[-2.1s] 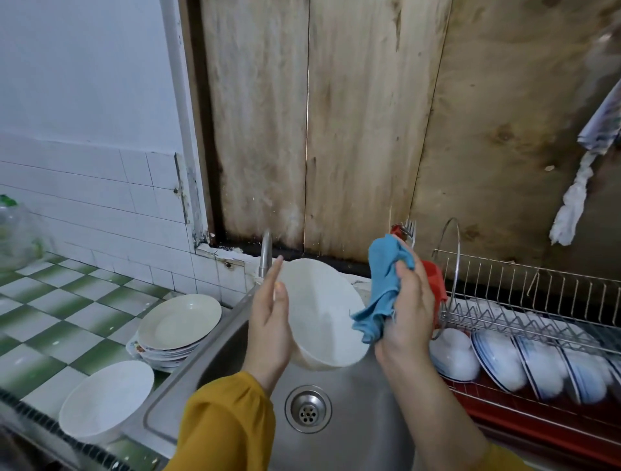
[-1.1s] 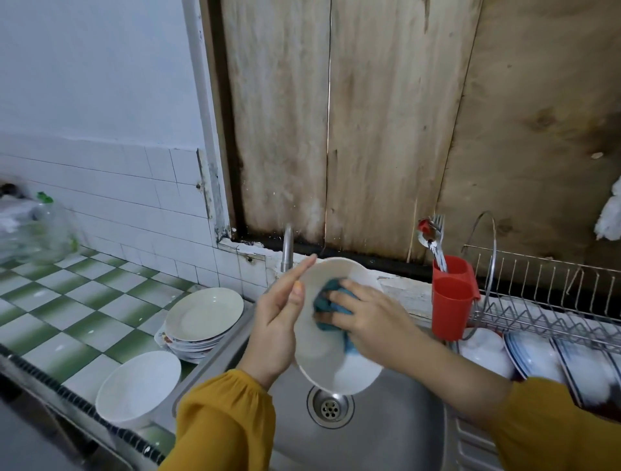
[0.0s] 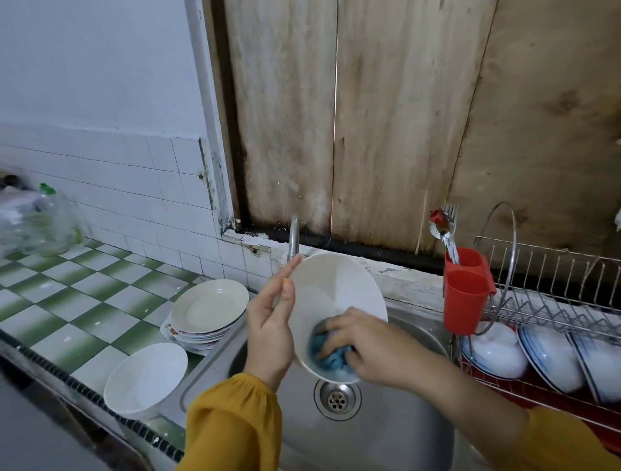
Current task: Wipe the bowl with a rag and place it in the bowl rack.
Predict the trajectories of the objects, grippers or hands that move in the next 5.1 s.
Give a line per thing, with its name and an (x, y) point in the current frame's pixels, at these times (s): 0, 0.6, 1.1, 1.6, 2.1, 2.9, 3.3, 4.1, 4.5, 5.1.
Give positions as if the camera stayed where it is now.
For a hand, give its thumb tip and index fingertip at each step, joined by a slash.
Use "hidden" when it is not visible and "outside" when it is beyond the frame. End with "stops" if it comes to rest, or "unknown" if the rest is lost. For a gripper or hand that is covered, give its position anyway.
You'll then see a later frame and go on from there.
white bowl: (335, 313) (369, 326) (341, 328) (358, 353) (350, 350) (357, 347) (337, 336) (354, 331) (334, 330) (294, 307)
blue rag: (332, 353) (330, 313) (348, 375) (335, 336) (337, 319) (324, 362) (330, 382) (331, 351) (331, 286) (311, 277)
left hand: (293, 279)/(304, 255) (320, 280)/(329, 259) (302, 281)/(314, 265) (322, 297)/(337, 284) (315, 295)/(326, 276) (310, 297)/(325, 277) (296, 289)/(305, 276) (321, 283)/(325, 267) (307, 271)/(314, 257) (263, 261)/(274, 248)
right hand: (346, 351)/(315, 347) (321, 305)/(323, 285) (349, 364)/(324, 362) (330, 320)/(330, 302) (346, 307)/(344, 295) (313, 338)/(307, 329) (342, 382)/(324, 394) (312, 342)/(300, 324) (333, 301)/(322, 299) (312, 290)/(303, 287)

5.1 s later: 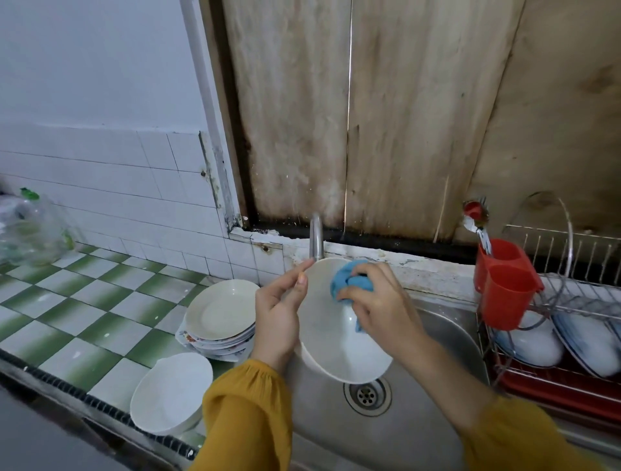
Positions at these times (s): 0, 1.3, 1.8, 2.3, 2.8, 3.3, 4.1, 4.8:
white bowl: (343, 321) (321, 305) (335, 316) (429, 311) outside hidden hidden hidden
blue rag: (350, 284) (325, 341) (398, 297) (555, 300) outside hidden hidden hidden
left hand: (304, 274)/(314, 258) (298, 261)/(314, 255) (335, 371)/(342, 265) (418, 324)/(403, 273) outside/(610, 258) outside unknown
right hand: (353, 297)/(343, 295) (309, 368)/(299, 339) (371, 324)/(386, 295) (539, 273)/(554, 224) outside unknown

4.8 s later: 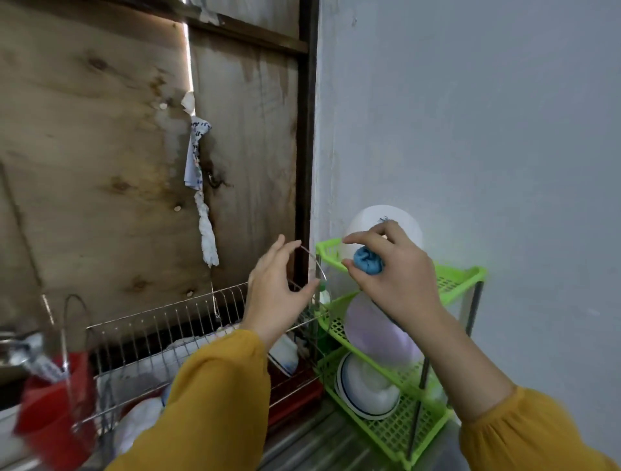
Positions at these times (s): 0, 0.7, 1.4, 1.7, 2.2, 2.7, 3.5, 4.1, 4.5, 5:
blue rag: (368, 259) outside hidden hidden hidden hidden outside outside outside outside
left hand: (320, 276)/(300, 236) outside unknown
right hand: (343, 261)/(343, 242) outside unknown

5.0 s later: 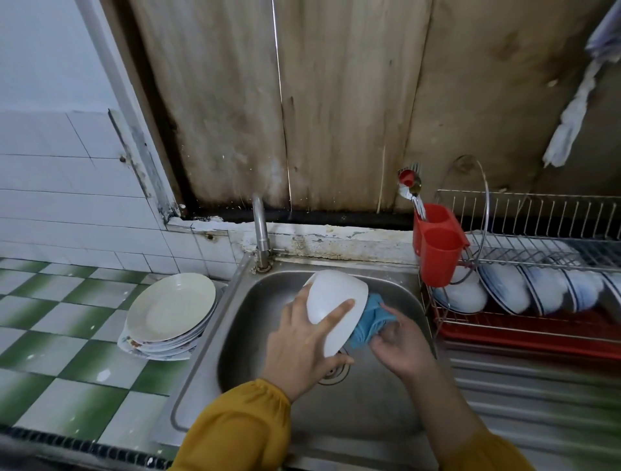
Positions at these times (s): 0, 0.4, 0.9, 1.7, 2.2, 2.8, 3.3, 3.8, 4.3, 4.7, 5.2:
white bowl: (333, 311) (322, 306) (300, 312) (300, 303) (313, 294) (314, 291) (282, 286) (304, 272) (271, 259) (307, 258) (299, 272)
blue rag: (370, 321) (316, 344) (314, 316) (303, 300) (284, 302) (269, 283) (300, 313) (260, 278) (300, 267) (267, 249) (285, 250)
left hand: (356, 357)/(348, 292) (302, 290)/(303, 261) (268, 275)/(278, 258) (258, 267)/(273, 255) (260, 258)/(276, 248) (250, 261)/(273, 252) (218, 243)/(230, 224) (234, 236)/(263, 228) (216, 213)/(239, 204) (252, 209)/(274, 207) (245, 219)/(270, 214)
right hand: (376, 313)/(373, 308) (321, 342)/(299, 331) (321, 323)/(297, 320) (311, 300)/(290, 285) (282, 311)/(257, 286) (267, 282)/(263, 256) (319, 308)/(290, 309) (251, 282)/(244, 254) (317, 266)/(286, 272) (276, 251)/(260, 228) (292, 246)/(287, 225)

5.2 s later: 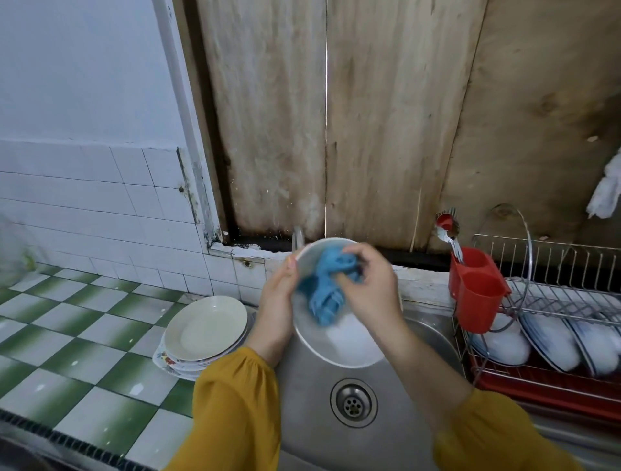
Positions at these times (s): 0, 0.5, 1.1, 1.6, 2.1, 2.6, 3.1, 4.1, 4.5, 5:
white bowl: (343, 305) (354, 305) (331, 296) (333, 306) (324, 299) (323, 305) (313, 283) (316, 301) (306, 305) (301, 307)
blue rag: (330, 283) (321, 305) (320, 334) (317, 343) (330, 338) (355, 243) (339, 260) (325, 302) (319, 317) (337, 315)
left hand: (300, 253)/(318, 249) (309, 263)/(325, 254) (278, 256)/(299, 248) (290, 265)/(305, 258) (272, 258)/(283, 255) (332, 312)/(324, 245) (318, 263)/(308, 240) (314, 284)/(314, 265) (288, 267)/(288, 259) (275, 268)/(275, 259)
right hand: (335, 279)/(335, 260) (307, 306)/(299, 281) (298, 338)/(299, 340) (326, 356)/(307, 358) (326, 373)/(306, 339) (336, 267)/(348, 240) (338, 228)/(337, 231) (313, 290)/(324, 273) (306, 311)/(321, 290) (332, 299)/(344, 275)

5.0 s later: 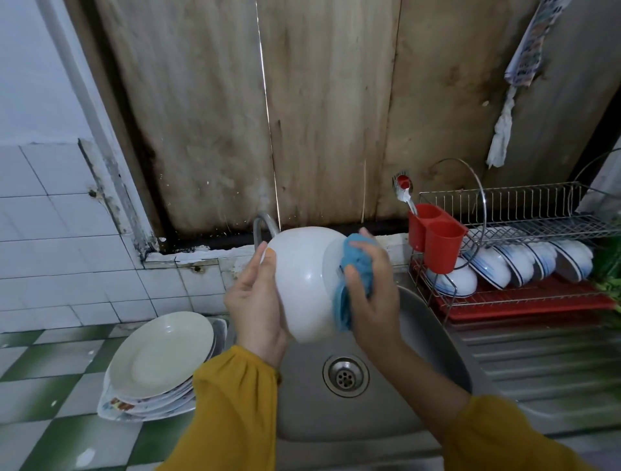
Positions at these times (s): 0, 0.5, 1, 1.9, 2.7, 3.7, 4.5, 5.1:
white bowl: (309, 284) (309, 268) (307, 289) (303, 292) (314, 285) (345, 319) (292, 316) (326, 336)
blue rag: (354, 279) (364, 299) (366, 253) (348, 259) (379, 266) (299, 255) (287, 352) (303, 328)
left hand: (271, 249)/(267, 240) (256, 245)/(269, 242) (275, 249)/(269, 221) (290, 261)/(280, 238) (314, 265)/(288, 255) (285, 284)/(297, 263) (242, 282)/(259, 260) (279, 294)/(290, 275)
right hand: (348, 264)/(349, 239) (347, 296)/(372, 267) (359, 247)/(353, 222) (333, 244)/(327, 223) (368, 255)/(370, 227) (292, 266)/(288, 222) (305, 352)/(278, 354) (308, 323)/(285, 304)

